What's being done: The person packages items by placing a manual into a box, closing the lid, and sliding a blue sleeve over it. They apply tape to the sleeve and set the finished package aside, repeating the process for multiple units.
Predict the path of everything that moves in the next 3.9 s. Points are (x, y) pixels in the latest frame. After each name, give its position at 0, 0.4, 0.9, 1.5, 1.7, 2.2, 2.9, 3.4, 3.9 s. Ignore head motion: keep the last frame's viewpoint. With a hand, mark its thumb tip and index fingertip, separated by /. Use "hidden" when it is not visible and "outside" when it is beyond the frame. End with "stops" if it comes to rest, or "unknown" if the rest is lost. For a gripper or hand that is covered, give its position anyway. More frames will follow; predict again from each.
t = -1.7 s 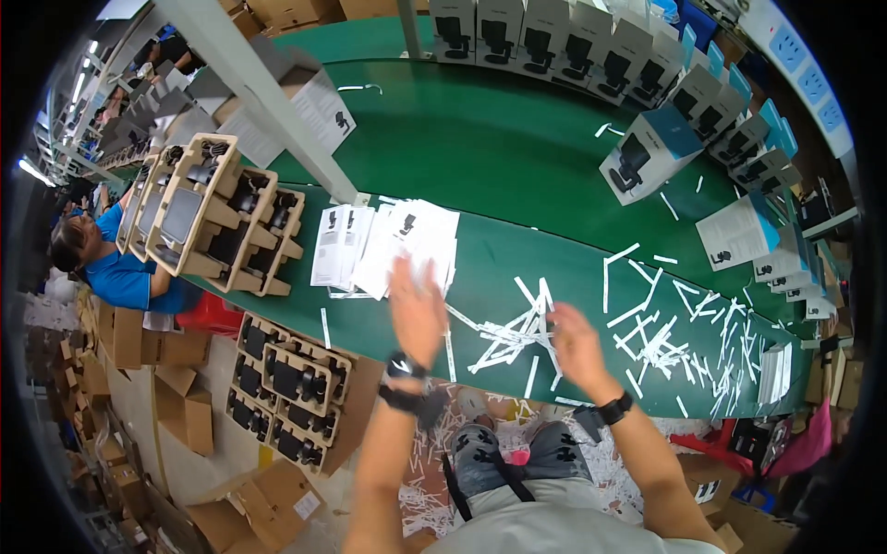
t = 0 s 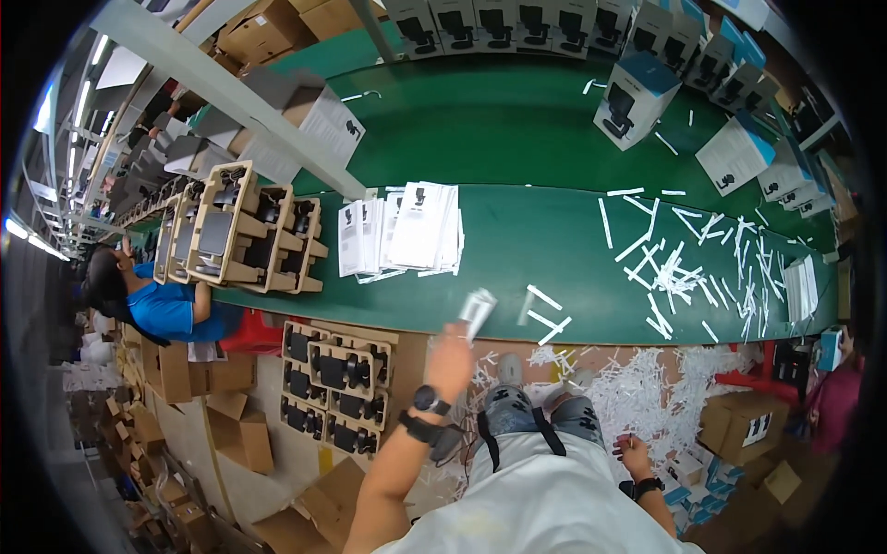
white folded paper booklet: (475, 312) (435, 302) (438, 280) (496, 232) (520, 262) (630, 374) (681, 368) (687, 298) (683, 366)
pink plastic stool: (587, 456) (587, 456) (587, 456) (597, 457) (593, 452) (601, 458) (623, 459) (646, 450) (637, 459)
pile of white paper strips: (671, 274) (671, 274) (671, 274) (671, 274) (671, 274) (671, 274) (655, 324) (663, 335) hidden
left hand: (444, 334)/(441, 326) (418, 332)/(418, 320) (439, 309)/(436, 308) (486, 267)/(483, 255) (505, 291)/(504, 282) (608, 382)/(612, 368) (664, 368)/(676, 358) (671, 307)/(677, 296) (665, 365)/(668, 360)
right hand: (621, 441)/(618, 441) (618, 451)/(615, 450) (613, 450)/(609, 448) (600, 460)/(596, 457) (592, 465)/(588, 464) (589, 469)/(585, 467) (577, 474)/(574, 471) (607, 454)/(603, 453) (585, 460)/(580, 459)

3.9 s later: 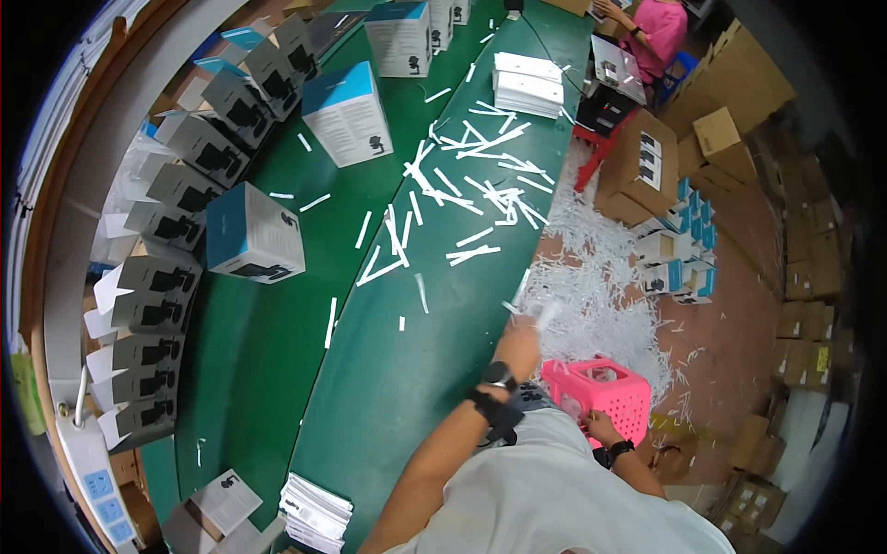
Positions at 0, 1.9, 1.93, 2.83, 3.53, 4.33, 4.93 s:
white folded paper booklet: (542, 313) (534, 203) (569, 219) (413, 357) outside (216, 506) hidden
pink plastic stool: (603, 396) (622, 370) (621, 372) (600, 399) hidden hidden hidden
product box with blue lid: (220, 504) (220, 504) (220, 504) (220, 504) (220, 504) (229, 466) (306, 476)
small yellow pick tool: hidden hidden hidden hidden (451, 374) (476, 387) (432, 390)
left hand: (528, 337)/(527, 329) (530, 225)/(527, 218) (542, 233)/(541, 224) (415, 372)/(408, 343) outside (217, 490)/(226, 498) (340, 473)/(309, 458)
right hand: (583, 417)/(580, 420) (607, 354)/(603, 357) (606, 354)/(602, 357) (569, 377)/(565, 377) (445, 384)/(443, 384) (466, 392)/(464, 392) (357, 417)/(342, 385)

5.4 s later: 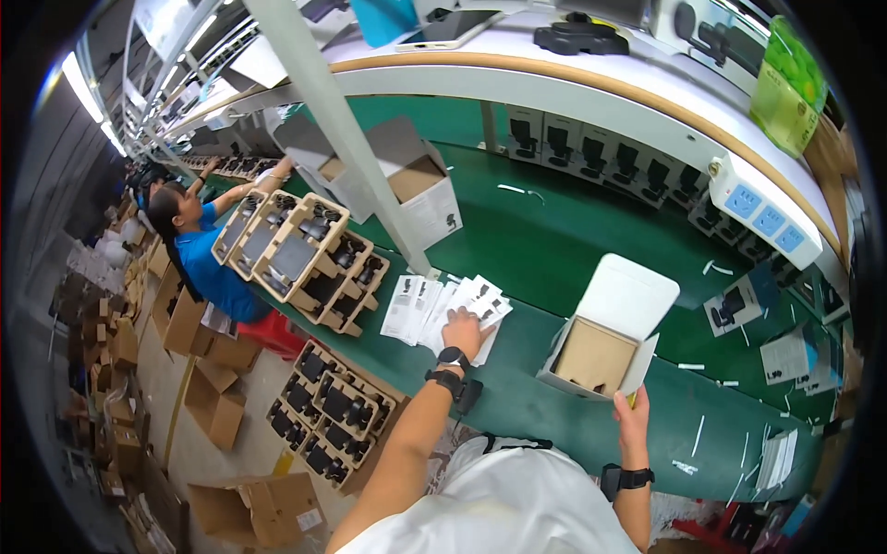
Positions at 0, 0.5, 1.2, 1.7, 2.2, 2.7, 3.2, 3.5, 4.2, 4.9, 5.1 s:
white instruction manual: (473, 307) (562, 343) hidden hidden hidden hidden hidden hidden hidden hidden hidden
small yellow pick tool: (631, 399) (631, 425) (660, 454) (704, 501) (696, 503) (684, 372) (643, 373) (643, 368) hidden hidden (598, 370)
left hand: (479, 325)/(467, 320) (541, 352)/(530, 317) (568, 391)/(594, 364) (570, 395)/(603, 361) (573, 395)/(590, 366) (582, 399)/(609, 376) (579, 398)/(606, 375) (577, 399)/(607, 375) (579, 401)/(587, 387) (578, 402)/(595, 373) (566, 390)/(576, 370)
right hand: (612, 393)/(622, 375) (623, 418)/(618, 414) (716, 467)/(710, 461) (688, 516)/(692, 519) (673, 475)/(683, 460) (682, 378)/(683, 353) (635, 363)/(641, 361) (635, 359)/(641, 360) (569, 333)/(580, 333) (650, 320)/(628, 322) (588, 370)/(594, 364)

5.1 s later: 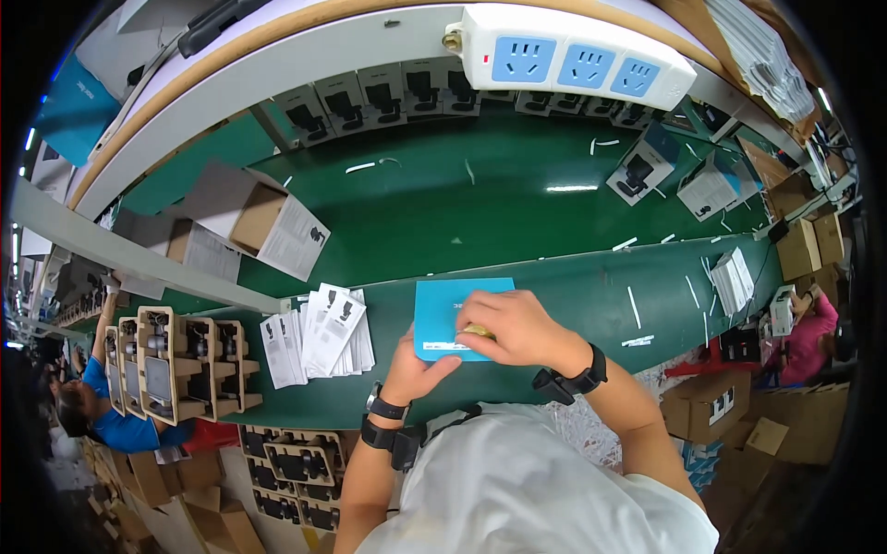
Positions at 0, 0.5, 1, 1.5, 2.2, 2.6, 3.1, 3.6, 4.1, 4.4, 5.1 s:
product box with blue lid: (463, 319) (466, 318) (460, 313) (479, 300) (491, 289) (515, 286) (479, 256) (561, 184) stops
product box with blue lid: (279, 230) (279, 230) (279, 230) (279, 230) (279, 230) (279, 230) (279, 230) (333, 205) (480, 294) (442, 324) (461, 318)
white instruction manual: (335, 330) (335, 330) (335, 330) (335, 330) (335, 330) (335, 330) (335, 330) (335, 330) (335, 330) (334, 315) (389, 327)
small yellow pick tool: (477, 331) (495, 325) (466, 338) (585, 326) (510, 374) (513, 326) (523, 286) (528, 300) (532, 315) (535, 323) (550, 351)
left hand: (458, 361)/(459, 336) (459, 370)/(455, 347) (460, 369)/(457, 348) (454, 353)/(432, 309) (469, 363)/(473, 325) (461, 349)/(463, 290) (431, 317)/(436, 258) (347, 237)/(347, 221) (401, 330)/(393, 322) (349, 332)/(338, 329) (391, 339)/(375, 349)
right hand: (464, 337)/(470, 327) (478, 346)/(479, 332) (458, 350)/(458, 336) (553, 333)/(566, 299) (501, 362)/(494, 343) (485, 354)/(487, 290) (499, 308)/(499, 255) (560, 224)/(578, 197) (528, 302)/(532, 297) (503, 334)/(513, 310) (536, 349)/(532, 345)

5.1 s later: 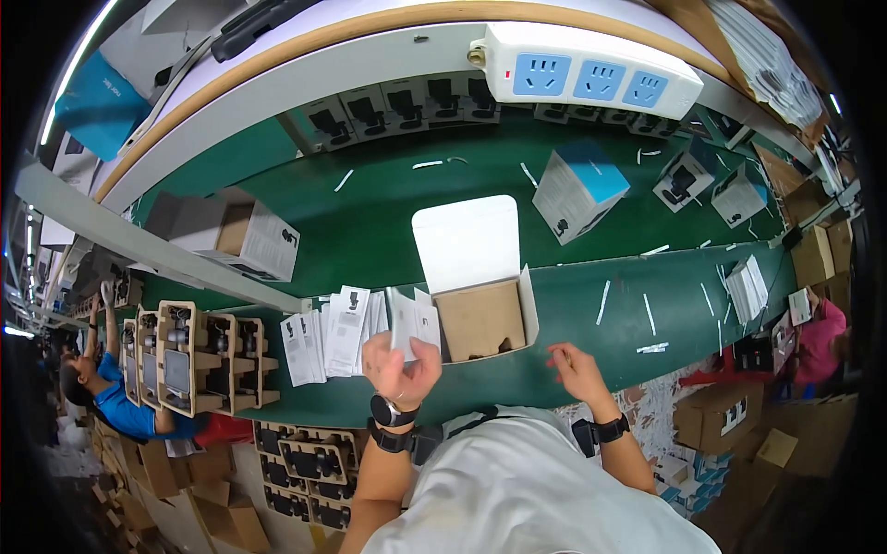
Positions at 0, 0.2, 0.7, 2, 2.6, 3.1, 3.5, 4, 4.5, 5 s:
product box with blue lid: (480, 317) (480, 317) (484, 315) (487, 318) (488, 319) (488, 329) (499, 327) (487, 322) stops
white instruction manual: (413, 324) (433, 332) hidden hidden hidden hidden hidden hidden hidden hidden
small yellow pick tool: (567, 355) (570, 361) hidden hidden (550, 234) (500, 342) (519, 356) (540, 371) (538, 367) hidden
left hand: (414, 337)/(398, 345) (441, 345)/(440, 333) (496, 368)/(502, 328) (494, 366)/(501, 350) (494, 360)/(514, 332) (483, 374)/(482, 351) (473, 359)/(454, 335) (467, 370)/(460, 340) (458, 370)/(468, 339) (488, 367)/(501, 333)
right hand: (554, 354)/(550, 350) (555, 358)/(555, 347) (529, 336)/(525, 318) (451, 316)/(466, 303) (548, 190)/(529, 213) (489, 350)/(496, 340) (579, 267)/(577, 262) (520, 363)/(521, 349) (521, 367)/(520, 355) (518, 378)/(521, 350)

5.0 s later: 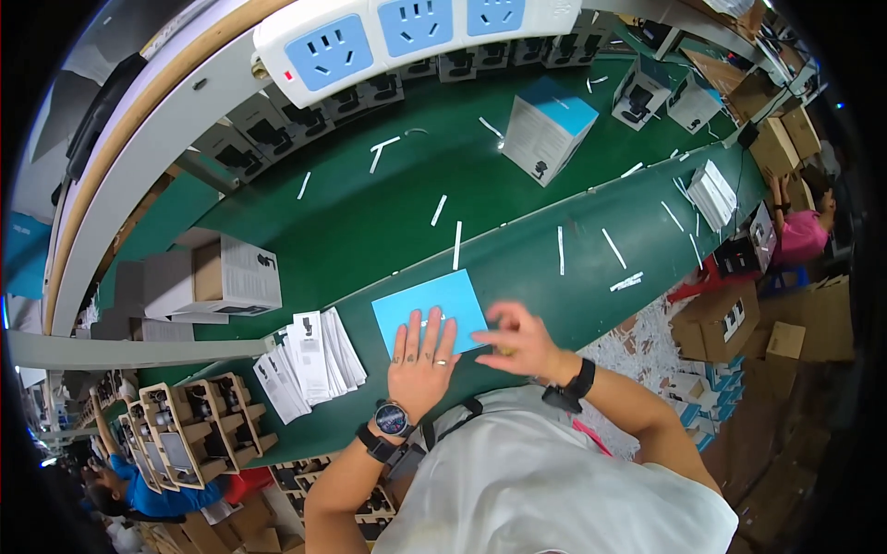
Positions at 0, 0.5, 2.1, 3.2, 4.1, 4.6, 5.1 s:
product box with blue lid: (430, 317) (429, 317) (508, 145) stops
product box with blue lid: (233, 274) (233, 274) (233, 274) (233, 274) (233, 274) (416, 286) (429, 282)
white instruction manual: (309, 353) (309, 353) (278, 328) (366, 292) (377, 307) hidden hidden
small yellow pick tool: hidden hidden hidden (495, 352) (533, 289) (505, 299) (493, 259)
left hand: (451, 355)/(451, 320) (429, 365)/(407, 293) (287, 343)/(282, 347) (376, 324)/(370, 304) (390, 333)/(373, 314) (392, 325)/(372, 307) (452, 325)/(446, 287)
right hand: (484, 358)/(477, 330) (471, 349)/(451, 295) (532, 323)/(532, 311) (472, 357)/(459, 345) (506, 285)/(503, 279) (483, 306)/(474, 276) (479, 260)/(485, 254)

